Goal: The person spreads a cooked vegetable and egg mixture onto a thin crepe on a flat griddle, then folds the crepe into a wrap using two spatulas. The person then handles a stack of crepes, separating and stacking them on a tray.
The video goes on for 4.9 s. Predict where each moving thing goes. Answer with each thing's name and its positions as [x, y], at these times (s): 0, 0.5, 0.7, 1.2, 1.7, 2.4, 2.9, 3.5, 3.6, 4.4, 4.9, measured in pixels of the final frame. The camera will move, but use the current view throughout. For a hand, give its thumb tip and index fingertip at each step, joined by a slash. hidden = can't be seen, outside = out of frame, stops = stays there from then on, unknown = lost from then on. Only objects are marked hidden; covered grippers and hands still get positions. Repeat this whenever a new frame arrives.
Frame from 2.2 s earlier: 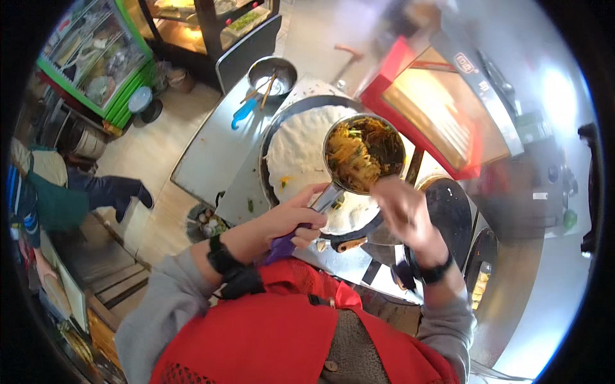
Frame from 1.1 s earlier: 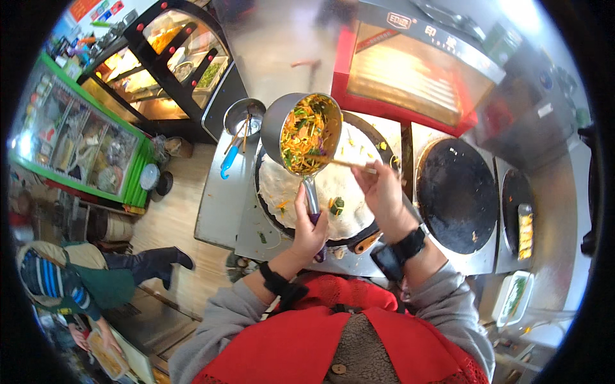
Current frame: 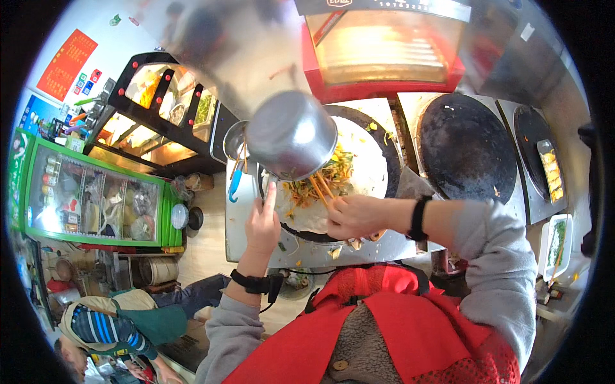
steel saucepan with purple handle: [291, 137] [293, 154] [284, 149] [292, 151] [302, 146] [293, 130] [272, 142] [214, 234] [223, 229] [242, 205] [232, 211]
pair of wooden chopsticks: [322, 189] [364, 151] [355, 148] [335, 150] [387, 138] [354, 147] [352, 165] [351, 159] [335, 159] [334, 187] [377, 181]
shredded vegetable and egg mixture: [322, 175] [316, 182] [316, 182] [316, 182] [316, 182] [316, 182] [316, 182] [286, 180] [278, 182] [270, 182] [281, 183]
left hand: [271, 210]/[269, 183] [321, 229]/[300, 206] [316, 233]/[287, 203] [316, 239]/[287, 205] [323, 231]/[302, 201] [324, 218]/[299, 191] [305, 222]/[284, 193] [239, 262]/[231, 254] [243, 259]/[236, 250] [243, 241]/[243, 234] [247, 245]/[218, 230]
right hand: [341, 228]/[336, 220] [381, 140]/[378, 146] [370, 133]/[371, 135] [357, 148]/[357, 152] [398, 136]/[401, 136] [385, 135]/[388, 139] [387, 151]/[387, 157] [369, 151]/[368, 155] [349, 152]/[349, 156] [353, 172]/[354, 177] [395, 165]/[392, 171]

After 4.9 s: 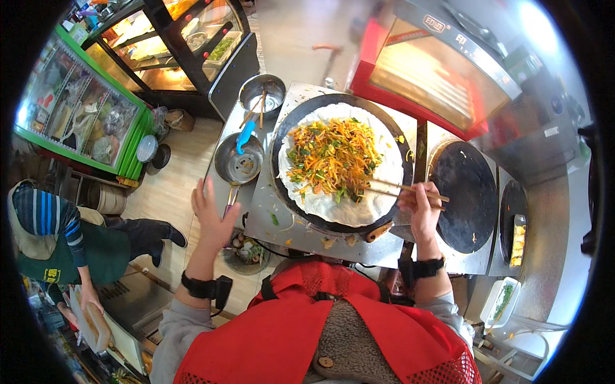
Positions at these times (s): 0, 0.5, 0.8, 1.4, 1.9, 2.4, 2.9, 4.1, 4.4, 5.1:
pair of wooden chopsticks: [396, 190] [383, 178] [402, 193] [366, 164] [398, 151] [405, 162] [409, 177] [406, 179] [395, 181] [356, 149]
shredded vegetable and egg mixture: [332, 156] [340, 159] [341, 161] [346, 149] [347, 149] [346, 152] [334, 155] [328, 166] [327, 164] [335, 158]
left hand: [235, 206]/[209, 179] [311, 204]/[303, 165] [296, 194]/[292, 157] [282, 156]/[276, 115] [299, 187]/[286, 149] [280, 165]/[267, 129] [292, 264]/[288, 262] [270, 274]/[269, 276] [268, 282]/[267, 284] [261, 276]/[262, 278]
right hand: [418, 183]/[413, 187] [391, 170]/[389, 174] [429, 186]/[426, 190] [388, 159]/[384, 163] [420, 148]/[415, 152] [432, 166]/[428, 168] [441, 178]/[437, 181] [419, 169]/[414, 170] [407, 173]/[406, 177] [384, 143]/[378, 147]

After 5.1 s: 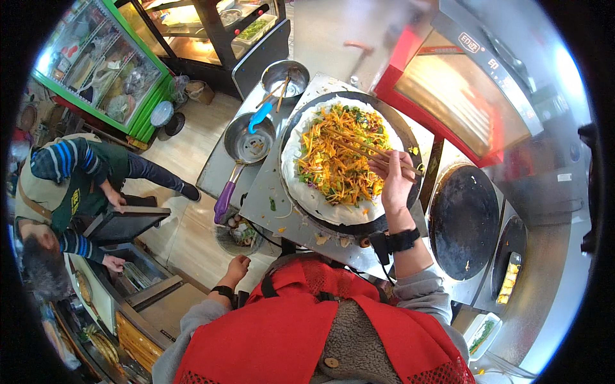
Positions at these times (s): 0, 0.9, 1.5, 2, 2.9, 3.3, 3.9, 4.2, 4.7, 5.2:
pair of wooden chopsticks: [367, 151] [358, 158] [377, 166] [401, 195] [413, 175] [415, 182] [411, 217] [415, 208] [409, 150] [398, 147]
left hand: [248, 259]/[248, 261] [245, 258]/[244, 259] [253, 250]/[250, 252] [249, 271]/[249, 274] [250, 257]/[249, 258] [247, 261]/[246, 262] [220, 256]/[218, 251] [246, 261]/[245, 254] stops
right hand: [396, 151]/[390, 154] [388, 162]/[384, 166] [397, 163]/[392, 167] [419, 190]/[417, 191] [433, 181]/[428, 182] [439, 192]/[434, 190] [438, 224]/[432, 223] [437, 207]/[430, 208] [424, 149]/[418, 153] [418, 149]/[412, 151]

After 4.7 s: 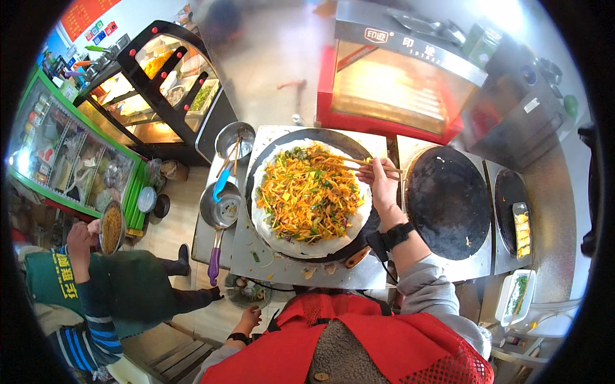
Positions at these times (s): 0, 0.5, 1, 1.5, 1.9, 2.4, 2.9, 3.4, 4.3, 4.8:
pair of wooden chopsticks: [363, 166] [352, 168] [335, 174] [317, 188] [330, 208] [332, 217] [357, 230] [379, 190] [395, 218] [356, 196]
left hand: [259, 310]/[256, 306] [260, 312]/[257, 308] [260, 309]/[258, 305] [262, 309]/[260, 306] [261, 311]/[259, 307] [262, 305]/[260, 301] [264, 312]/[262, 308] [270, 307]/[267, 303] [279, 314]/[276, 310] [269, 306]/[266, 301]
right hand: [377, 159]/[373, 165] [372, 162]/[367, 166] [359, 168]/[355, 172] [336, 179]/[333, 184] [355, 199]/[352, 204] [354, 212]/[351, 215] [381, 222]/[376, 224] [404, 186]/[398, 190] [419, 214]/[413, 216] [381, 193]/[376, 195]

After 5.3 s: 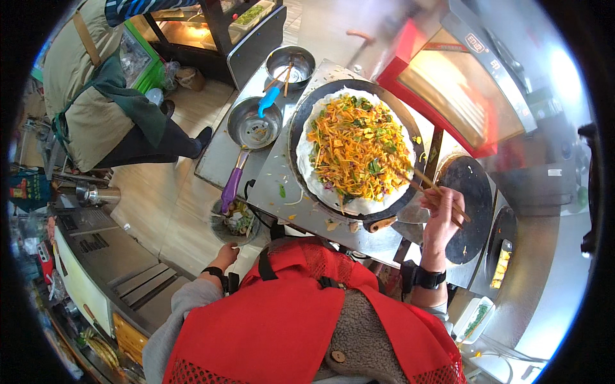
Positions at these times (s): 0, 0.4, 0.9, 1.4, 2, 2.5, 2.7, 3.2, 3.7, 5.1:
pair of wooden chopsticks: [425, 186] [335, 149] [268, 141] [255, 147] stops
metal spatula with wooden handle: [399, 218] [399, 218] [399, 218] [415, 219] [406, 224] [415, 135] [414, 142] [399, 154] [297, 178] [320, 157]
metal spatula with wooden handle: [411, 233] [411, 233] [411, 233] [418, 239] [432, 264] [443, 180] [433, 155] [426, 140] [375, 206] [371, 153]
left hand: [238, 249]/[236, 245] [234, 244]/[233, 240] [229, 250]/[229, 244] [364, 249]/[376, 228] [368, 242]/[373, 235] [392, 155]/[386, 143] [390, 161]/[386, 147] [363, 178]/[363, 159] [275, 219]/[270, 204] [294, 197]/[290, 181]
right hand: [452, 195]/[444, 192] [368, 151]/[362, 152] [280, 166]/[279, 156] [416, 259]/[421, 248] [438, 281]/[441, 273] [443, 199]/[443, 195] [434, 173]/[434, 170] [436, 172]/[437, 161] [397, 226]/[397, 213] [387, 181]/[392, 172]

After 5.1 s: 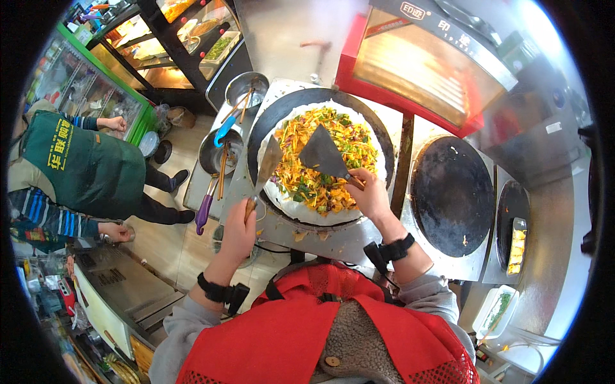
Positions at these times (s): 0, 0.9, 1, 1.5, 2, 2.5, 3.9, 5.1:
metal spatula with wooden handle: [264, 173] [365, 245] [382, 240] [384, 243] [384, 243] [384, 243] [384, 246] [254, 234]
metal spatula with wooden handle: [329, 158] [402, 229] [398, 234] [398, 224] [398, 224] [398, 224] [390, 226] [387, 180]
thin round crepe: hidden hidden hidden [432, 379] [427, 382] [435, 337] [319, 161] [319, 161]
left hand: [254, 214]/[250, 200] [337, 253]/[361, 249] [346, 255]/[363, 252] [351, 261]/[375, 255] [371, 335]/[393, 330] [379, 302]/[384, 308] [350, 252]/[355, 238] [257, 235]/[249, 234]
right hand: [350, 183]/[355, 172] [410, 256]/[415, 256] [405, 261]/[410, 257] [401, 355]/[418, 353] [413, 377]/[414, 373] [477, 321]/[480, 303] [400, 258]/[408, 252] [390, 213]/[390, 227]

